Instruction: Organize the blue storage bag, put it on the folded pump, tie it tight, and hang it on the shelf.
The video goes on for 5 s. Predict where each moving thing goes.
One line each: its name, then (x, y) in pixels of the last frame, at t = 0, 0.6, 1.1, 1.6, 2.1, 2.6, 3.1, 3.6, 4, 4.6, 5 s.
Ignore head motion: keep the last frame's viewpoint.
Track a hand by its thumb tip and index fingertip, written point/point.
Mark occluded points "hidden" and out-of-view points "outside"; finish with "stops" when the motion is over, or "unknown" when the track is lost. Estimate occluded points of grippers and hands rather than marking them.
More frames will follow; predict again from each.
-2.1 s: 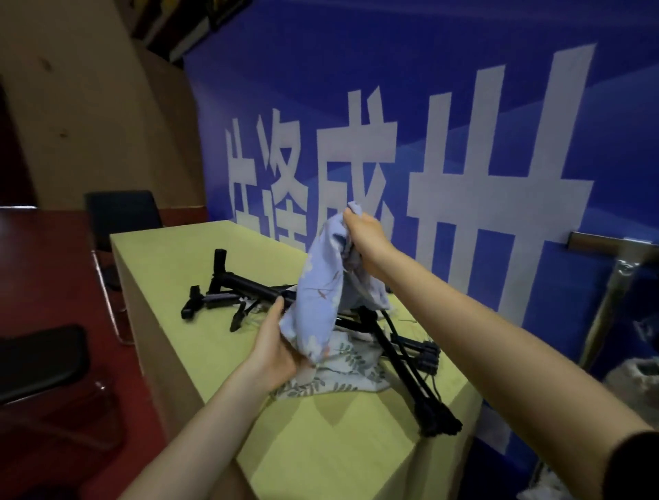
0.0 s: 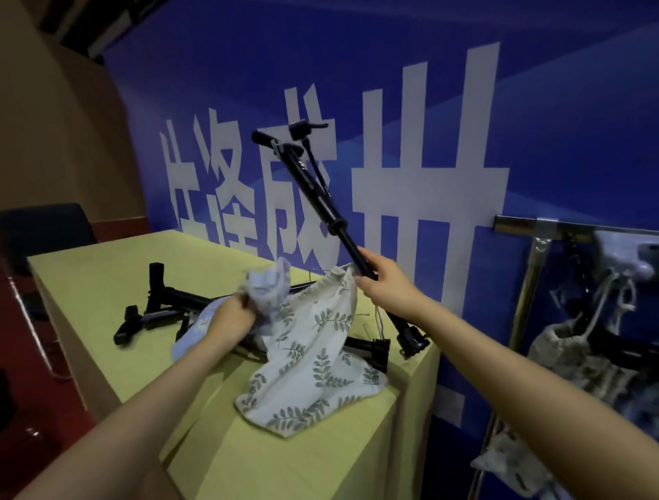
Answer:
blue floral drawstring bag: (242, 306) (241, 324) (233, 323) stops
black hand pump: (342, 235) (358, 249) (419, 220) (423, 237) (354, 225) (367, 249) (421, 249) (469, 264) (450, 288) (407, 351) (447, 398)
white leaf-patterned drawstring bag: (309, 361) (318, 392) (312, 391) (279, 395) stops
left hand: (252, 306)/(256, 304) (328, 339)/(313, 352) (320, 314)/(327, 322) (349, 172)/(359, 188) (298, 175)/(304, 190) (320, 212)/(329, 224) (405, 232)/(412, 247) (457, 268)/(459, 281) (423, 278)/(437, 285) (394, 283)/(404, 297) (435, 317)/(465, 357)
right hand: (356, 274)/(346, 244) (385, 285)/(374, 273) (413, 266)/(404, 246) (423, 292)/(411, 258) (465, 297)/(455, 317) (471, 286)/(461, 296) (483, 307)/(471, 314) (485, 315)/(459, 331) (451, 334)/(426, 364) (421, 358)/(397, 386) (469, 274)/(447, 296)

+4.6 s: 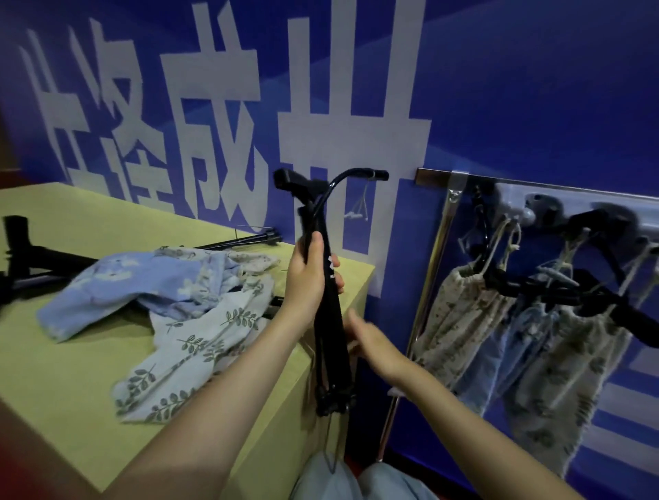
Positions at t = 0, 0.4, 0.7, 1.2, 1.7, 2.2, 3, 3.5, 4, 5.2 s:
black hand pump: (325, 289) (358, 332) (364, 332) (329, 326) (339, 342) (340, 346) (346, 309) (390, 146) (376, 204) (356, 208)
left hand: (320, 232)/(330, 247) (359, 264)/(384, 300) (377, 264)/(393, 278) (340, 245)/(353, 264) (378, 268)/(383, 280) (376, 269)/(381, 288) (328, 245)/(339, 241) (344, 269)/(368, 299) (285, 234)/(301, 246) (204, 251)/(201, 265)
right hand: (346, 305)/(323, 332) (391, 222)/(370, 245) (409, 218)/(404, 239) (374, 165)/(370, 195) (384, 190)/(385, 212) (375, 233)/(385, 255) (325, 320)/(327, 315) (362, 158)/(366, 163) (347, 212)/(341, 216) (309, 222)/(306, 233)

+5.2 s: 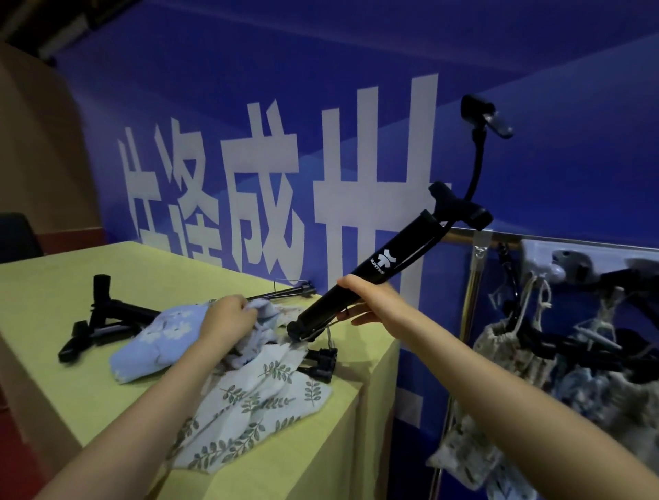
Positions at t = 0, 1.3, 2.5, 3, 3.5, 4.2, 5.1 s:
blue floral drawstring bag: (185, 335) (455, 365) (368, 402) (377, 424) (388, 417) (401, 425) (435, 406)
black hand pump: (381, 266) (597, 209) (439, 277) (437, 322) (407, 352) (421, 372) (466, 349)
left hand: (246, 305)/(243, 317) (451, 256)/(453, 277) (374, 317)/(380, 327) (387, 348)/(393, 352) (390, 331)/(406, 341) (404, 335)/(420, 348) (401, 373)/(396, 369)
right hand: (338, 280)/(335, 289) (510, 234)/(513, 248) (402, 289)/(399, 303) (407, 323)/(410, 329) (407, 310)/(407, 320) (416, 334)/(418, 328) (465, 303)/(469, 298)

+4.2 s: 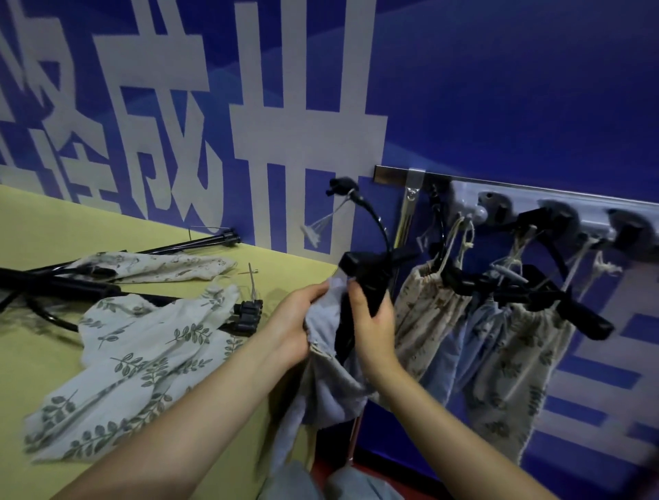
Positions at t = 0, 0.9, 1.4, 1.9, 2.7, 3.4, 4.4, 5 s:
blue floral drawstring bag: (327, 376) (362, 354) (345, 343) (341, 347) (335, 393) (314, 379) (354, 394) (339, 397)
black hand pump: (350, 320) (394, 294) (392, 285) (389, 283) (343, 317) (311, 305) (361, 337) (351, 317)
left hand: (333, 283)/(350, 295) (330, 322)/(325, 318) (304, 272)/(301, 276) (281, 229)/(296, 230) (320, 264)/(326, 279) (284, 257)/(296, 263) (327, 271)/(355, 270) (330, 270)/(348, 255)
right hand: (346, 282)/(348, 275) (396, 247)/(400, 243) (389, 249)/(394, 247) (376, 264)/(382, 267) (329, 299)/(329, 295) (363, 342)/(376, 355) (373, 285)/(366, 289) (354, 292)/(349, 297)

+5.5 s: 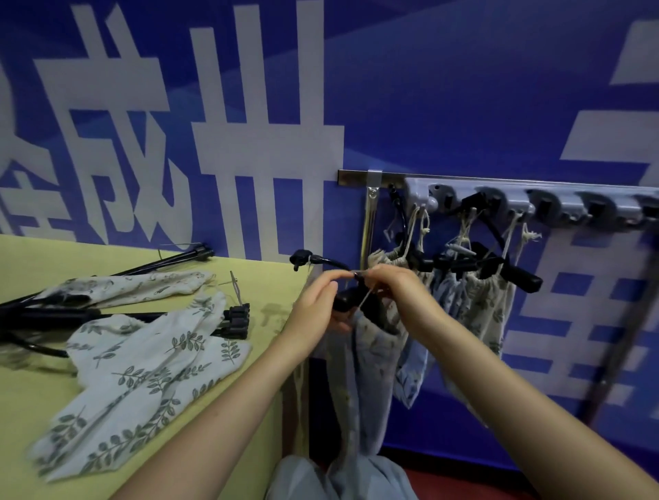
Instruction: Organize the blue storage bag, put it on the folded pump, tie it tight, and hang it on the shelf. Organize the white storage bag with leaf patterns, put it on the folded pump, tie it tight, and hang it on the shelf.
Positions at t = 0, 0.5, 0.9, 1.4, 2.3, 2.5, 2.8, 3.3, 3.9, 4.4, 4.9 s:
blue floral drawstring bag: (366, 376) (414, 381) (486, 378) (579, 365) (542, 336) (555, 358) (555, 358) hidden hidden hidden hidden
black hand pump: (355, 304) (416, 306) (484, 287) (600, 272) (581, 264) (587, 263) (587, 263) hidden hidden hidden hidden
white leaf-patterned drawstring bag: (144, 381) (144, 381) (144, 381) (144, 381) (144, 381) (144, 381) (144, 381) (164, 379) (91, 244) (294, 279) (299, 297)
left hand: (335, 279)/(357, 276) (346, 245)/(355, 246) (480, 257)/(490, 250) (607, 239)/(612, 237) (566, 234)/(572, 233) (537, 242)/(541, 237) (444, 258)/(471, 280) (189, 319)/(157, 306) (23, 167)/(66, 184) (267, 233)/(278, 237) (238, 262)/(256, 267)
right hand: (366, 273)/(364, 282) (413, 255)/(407, 264) (490, 237)/(486, 244) (605, 210)/(607, 229) (598, 215)/(589, 214) (606, 173)/(596, 176) (431, 195)/(430, 208) (215, 294)/(210, 297) (224, 246)/(207, 257) (295, 234)/(286, 238) (343, 279)/(336, 276)

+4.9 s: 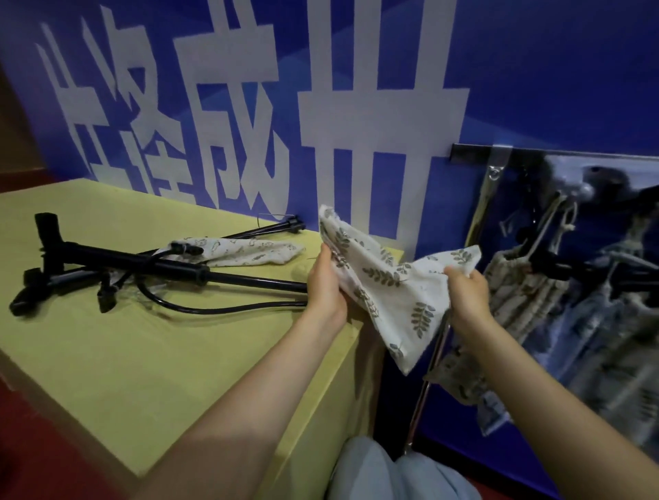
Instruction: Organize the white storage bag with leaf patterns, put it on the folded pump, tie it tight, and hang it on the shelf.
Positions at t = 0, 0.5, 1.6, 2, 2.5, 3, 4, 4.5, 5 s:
white leaf-patterned drawstring bag: (396, 289) (397, 324) (408, 355) (405, 330) (399, 337) (394, 300) (363, 289) (365, 316) (378, 340)
left hand: (332, 241)/(349, 247) (377, 257)/(393, 258) (386, 261)/(381, 272) (401, 271)/(405, 284) (398, 259)/(407, 277) (367, 254)/(382, 256) (340, 245)/(347, 270) (334, 245)/(349, 255) (362, 254)/(375, 267)
right hand: (443, 272)/(435, 267) (403, 267)/(391, 261) (433, 270)/(415, 270) (419, 272)/(396, 273) (448, 288)/(443, 305) (421, 285)/(416, 292) (322, 254)/(325, 258) (335, 241)/(335, 250) (393, 248)/(385, 254)

